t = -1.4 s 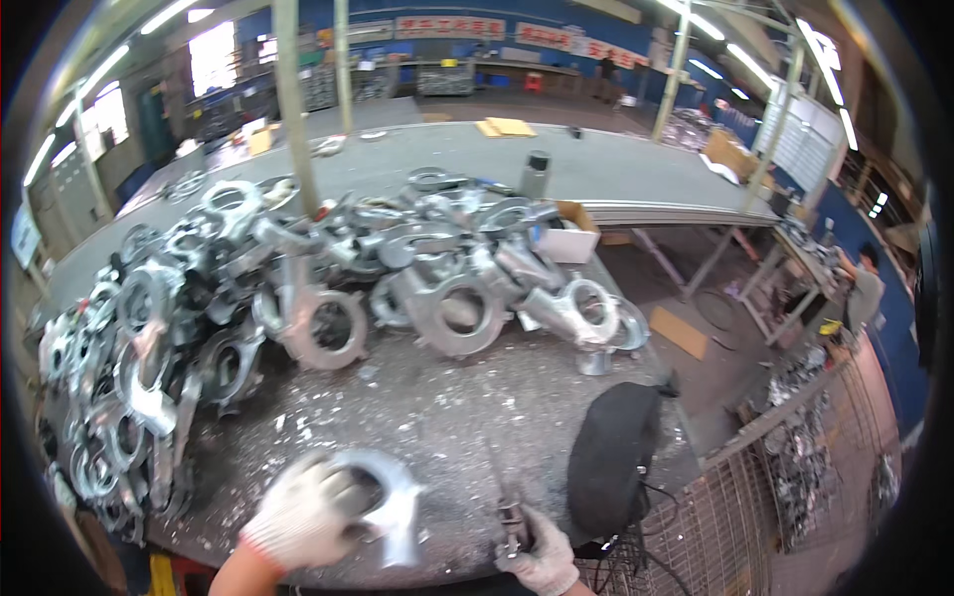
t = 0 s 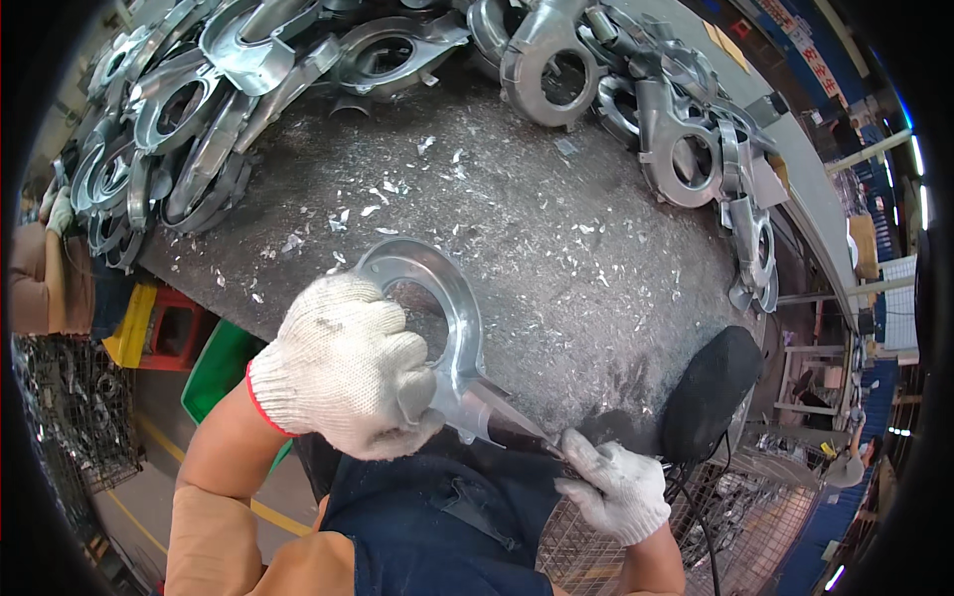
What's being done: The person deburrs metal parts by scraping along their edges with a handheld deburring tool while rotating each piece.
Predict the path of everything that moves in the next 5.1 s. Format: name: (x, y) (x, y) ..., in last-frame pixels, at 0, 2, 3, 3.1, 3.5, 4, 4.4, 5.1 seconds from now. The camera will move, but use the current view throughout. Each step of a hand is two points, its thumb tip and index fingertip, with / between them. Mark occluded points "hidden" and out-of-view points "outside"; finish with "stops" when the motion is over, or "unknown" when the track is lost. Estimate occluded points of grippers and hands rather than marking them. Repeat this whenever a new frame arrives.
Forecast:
silver ring-shaped metal casting: (459, 340) (433, 374) (428, 372) (426, 374) (431, 375) (431, 379) (437, 374) (505, 371)
flat metal deburring file: (534, 429) (476, 431) (438, 371) (440, 381) (473, 355) (471, 341) (510, 338) (538, 363)
left hand: (416, 419)/(382, 392) (389, 412)/(389, 352) (396, 396)/(370, 299) (395, 397)/(367, 301) (396, 398)/(372, 299) (400, 399)/(374, 305) (401, 399)/(374, 304) (491, 435)/(474, 427)
right hand: (556, 487)/(563, 438) (519, 494)/(508, 440) (486, 448)/(472, 388) (487, 450)/(473, 391) (505, 431)/(498, 374) (511, 413)/(507, 355) (539, 404)/(534, 344) (565, 434)/(563, 375)

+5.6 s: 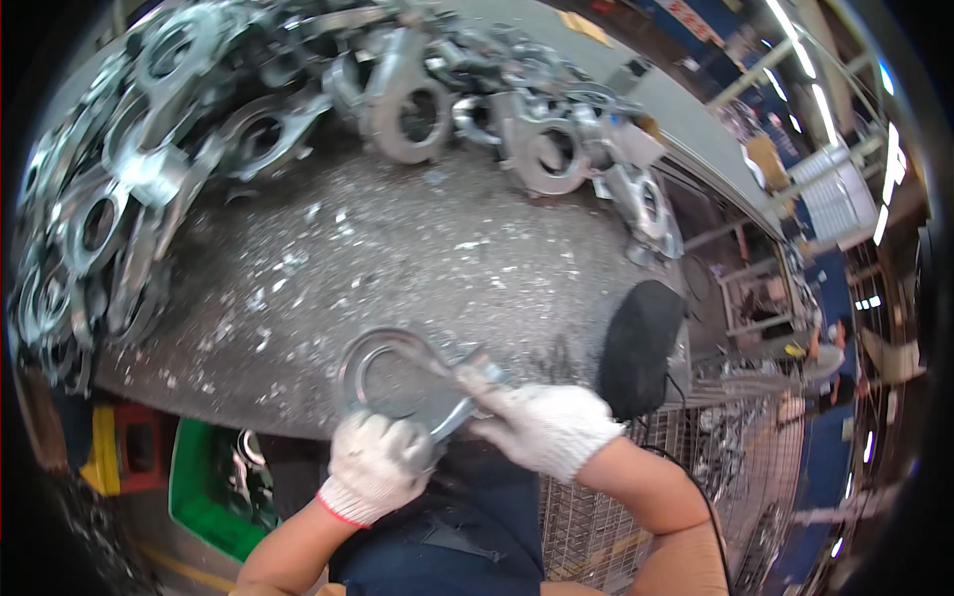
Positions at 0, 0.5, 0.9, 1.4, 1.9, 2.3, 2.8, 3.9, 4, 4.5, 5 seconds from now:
silver ring-shaped metal casting: (426, 393) (414, 373) (393, 401) (404, 375) (421, 371) (439, 380) (444, 385) (444, 382) (438, 383) (417, 380) (419, 393)
flat metal deburring file: (456, 380) (489, 402) (447, 402) (425, 401) (443, 388) (428, 415) (458, 401) (481, 442) (463, 443) (444, 432) (471, 503)
left hand: (434, 452)/(419, 444) (408, 439)/(396, 441) (372, 449)/(360, 451) (360, 421)/(343, 431) (381, 428)/(362, 433) (413, 438)/(388, 450) (440, 436)/(411, 437) (438, 441)/(420, 451) (436, 439)/(415, 448) (371, 398)/(374, 409) (413, 450)/(386, 420)
right hand: (478, 429)/(471, 375) (478, 445)/(502, 418) (468, 437)/(480, 422) (446, 435)/(465, 423) (459, 429)/(474, 415) (447, 467)/(443, 454) (478, 431)/(498, 424) (471, 467)/(489, 443) (464, 465)/(483, 441) (445, 454)/(460, 438) (504, 519)/(496, 500)

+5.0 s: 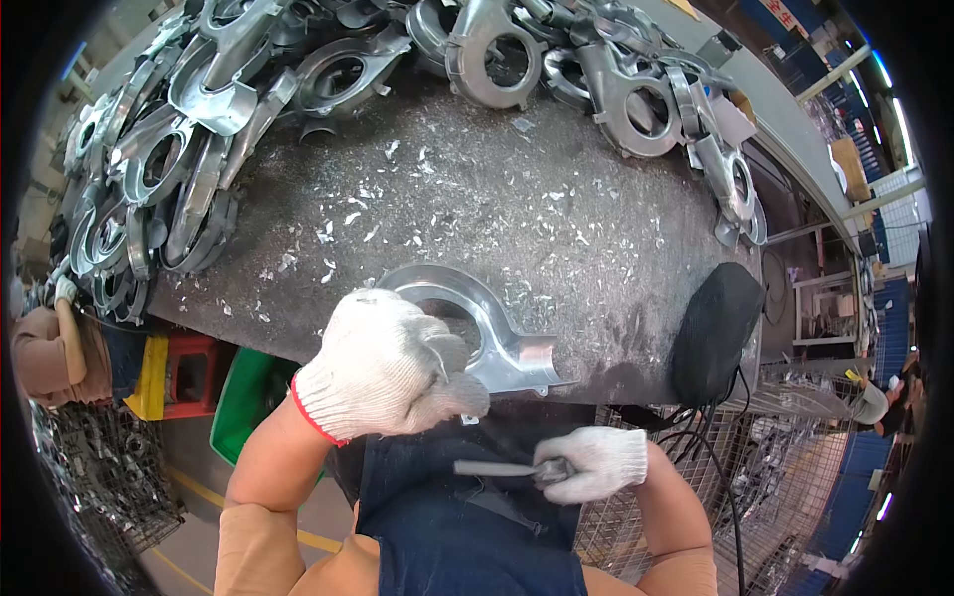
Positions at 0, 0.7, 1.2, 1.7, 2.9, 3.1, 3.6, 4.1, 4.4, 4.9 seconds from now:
silver ring-shaped metal casting: (486, 343) (503, 345) (513, 339) (513, 335) (500, 326) (507, 309) (505, 317) (503, 319) (482, 312) (468, 322)
flat metal deburring file: (516, 469) (521, 469) (538, 436) (560, 410) (525, 419) (551, 426) (528, 410) (544, 418) (535, 411) (542, 392)
left hand: (469, 402)/(446, 367) (495, 396)/(456, 383) (502, 360)/(481, 372) (500, 363)/(479, 360) (479, 367)/(468, 376) (477, 390)/(483, 356) (461, 426)/(464, 402) (494, 437)/(492, 419) (493, 426)/(491, 415) (477, 443)/(474, 428)
right hand: (545, 491)/(542, 470) (541, 491)/(550, 462) (535, 469)/(553, 446) (559, 439)/(578, 425) (522, 479)/(514, 468) (542, 482)/(529, 473) (515, 448)/(527, 436) (522, 465)/(516, 460) (519, 438)/(535, 421) (533, 421)/(552, 406)

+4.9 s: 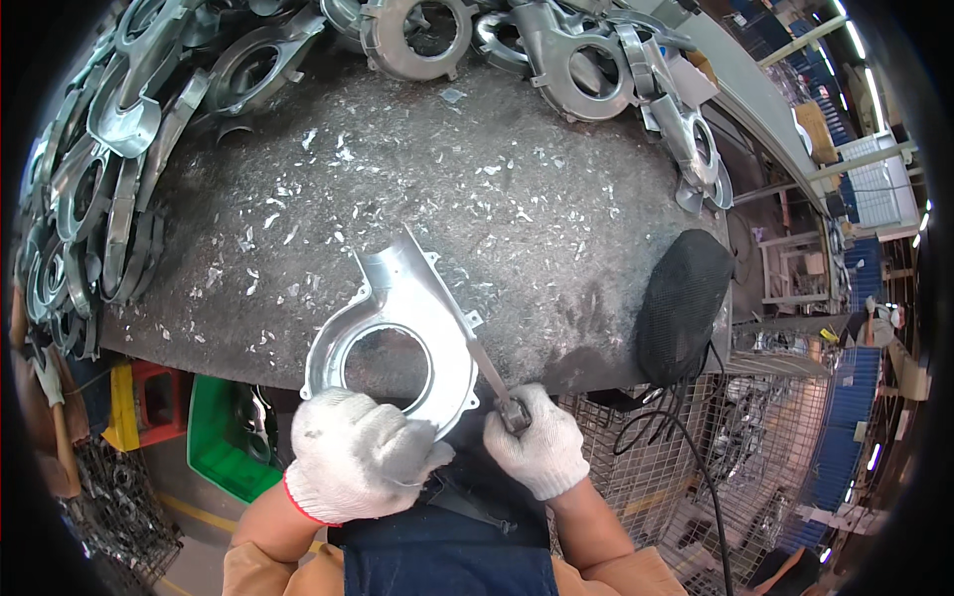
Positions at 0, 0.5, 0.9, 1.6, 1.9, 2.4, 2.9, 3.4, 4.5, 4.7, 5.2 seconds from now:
silver ring-shaped metal casting: (402, 320) (397, 313) (390, 312) (371, 310) (351, 316) (382, 341) (399, 336) (326, 314) (324, 322) (334, 315) (338, 321)
flat metal deburring file: (496, 384) (469, 411) (484, 386) (479, 395) (460, 398) (457, 409) (455, 420) (452, 431) (450, 452) (442, 427) (398, 394)
left hand: (427, 450)/(420, 437) (430, 442)/(415, 435) (424, 444)/(410, 437) (333, 421)/(332, 393) (376, 442)/(353, 422) (450, 425)/(401, 382) (411, 405)/(379, 375) (367, 440)/(333, 415) (354, 444)/(331, 428) (365, 452)/(332, 406) (314, 389)/(278, 372)
right hand: (490, 417)/(510, 398) (467, 447)/(477, 427) (480, 417)/(499, 399) (475, 443)/(482, 421) (452, 444)/(460, 417) (473, 403)/(492, 359) (490, 456)/(485, 452) (473, 472)/(468, 458) (489, 468)/(487, 446) (470, 449)/(483, 424) (412, 412)/(434, 391)

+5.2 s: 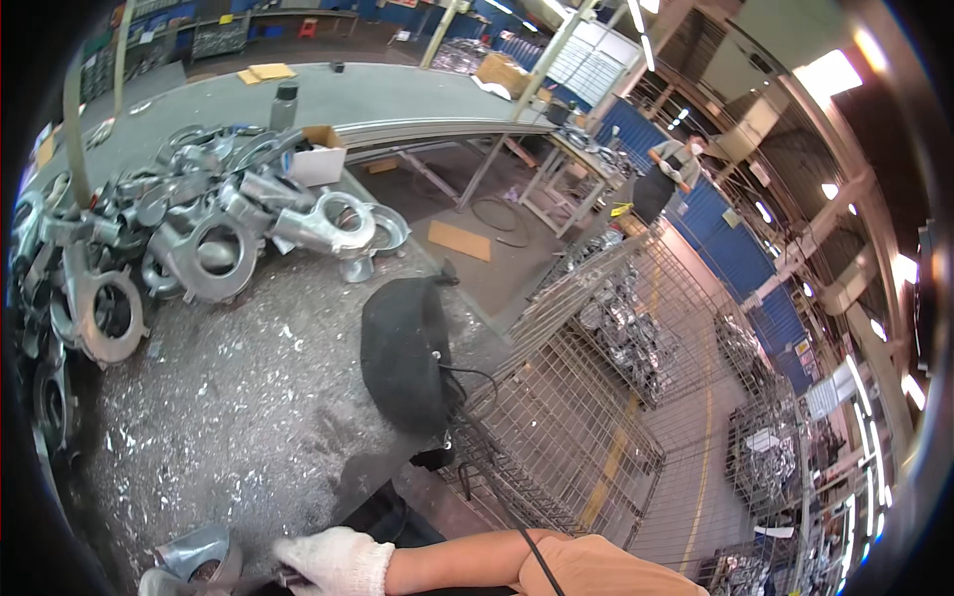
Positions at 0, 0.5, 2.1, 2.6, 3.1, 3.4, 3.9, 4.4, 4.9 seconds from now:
silver ring-shaped metal casting: (200, 556) (202, 544) (212, 522) (219, 548) (220, 555) (233, 523) (243, 552) (236, 549) (220, 559)
flat metal deburring file: (277, 577) hidden hidden hidden (314, 555) (324, 549) (340, 539) (356, 528) (320, 527)
left hand: outside outside (274, 575)/(253, 573) (281, 568)/(273, 575) (299, 567)/(289, 564) (313, 532)/(293, 532) (322, 558)/(287, 554) outside/(244, 594) outside
right hand: (296, 582)/(295, 559) (302, 587)/(303, 568) (327, 590)/(323, 575) (317, 555)/(324, 541) (342, 583)/(343, 573) (329, 534)/(334, 514) (351, 525)/(350, 502) (369, 562)/(367, 543) (332, 564)/(333, 541)

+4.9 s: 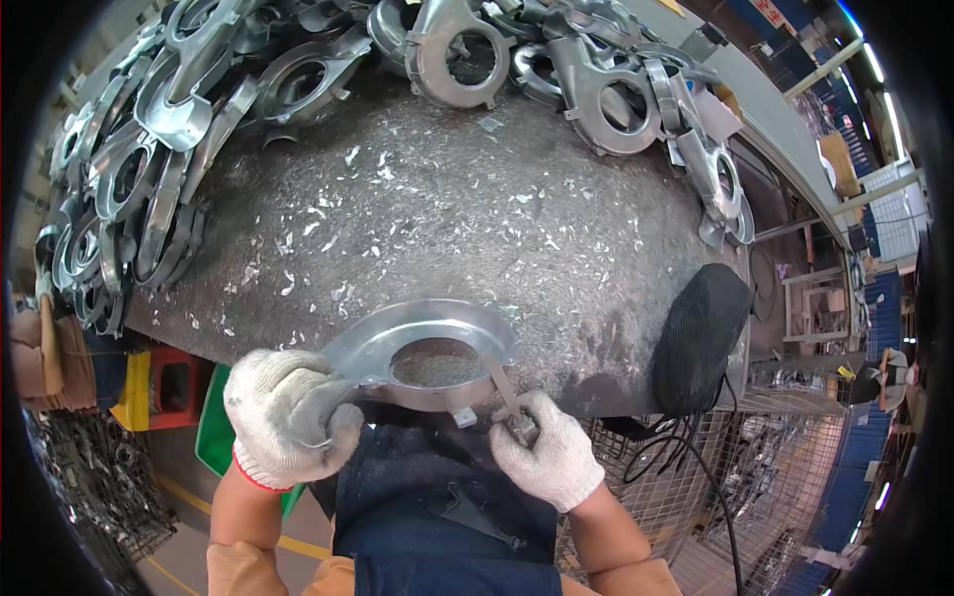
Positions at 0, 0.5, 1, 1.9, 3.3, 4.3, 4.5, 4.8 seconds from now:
silver ring-shaped metal casting: (396, 352) (396, 352) (393, 359) (402, 359) (408, 357) (441, 378) (447, 376) (464, 385)
flat metal deburring file: (510, 399) (492, 405) (472, 504) (492, 457) (518, 418) (497, 434) (505, 433) (520, 422)
left hand: (340, 407)/(344, 392) (340, 402)/(341, 390) (345, 419)/(353, 392) (353, 432)/(361, 402) (370, 406)/(366, 397) (439, 443)/(429, 427) (451, 456)/(441, 440) (475, 474)/(473, 438)
right hand: (485, 438)/(503, 419) (483, 428)/(501, 414) (511, 516)/(506, 504) (501, 496)/(503, 477) (523, 440)/(535, 424) (483, 468)/(494, 451) (489, 467)/(498, 450) (507, 444)/(520, 430)

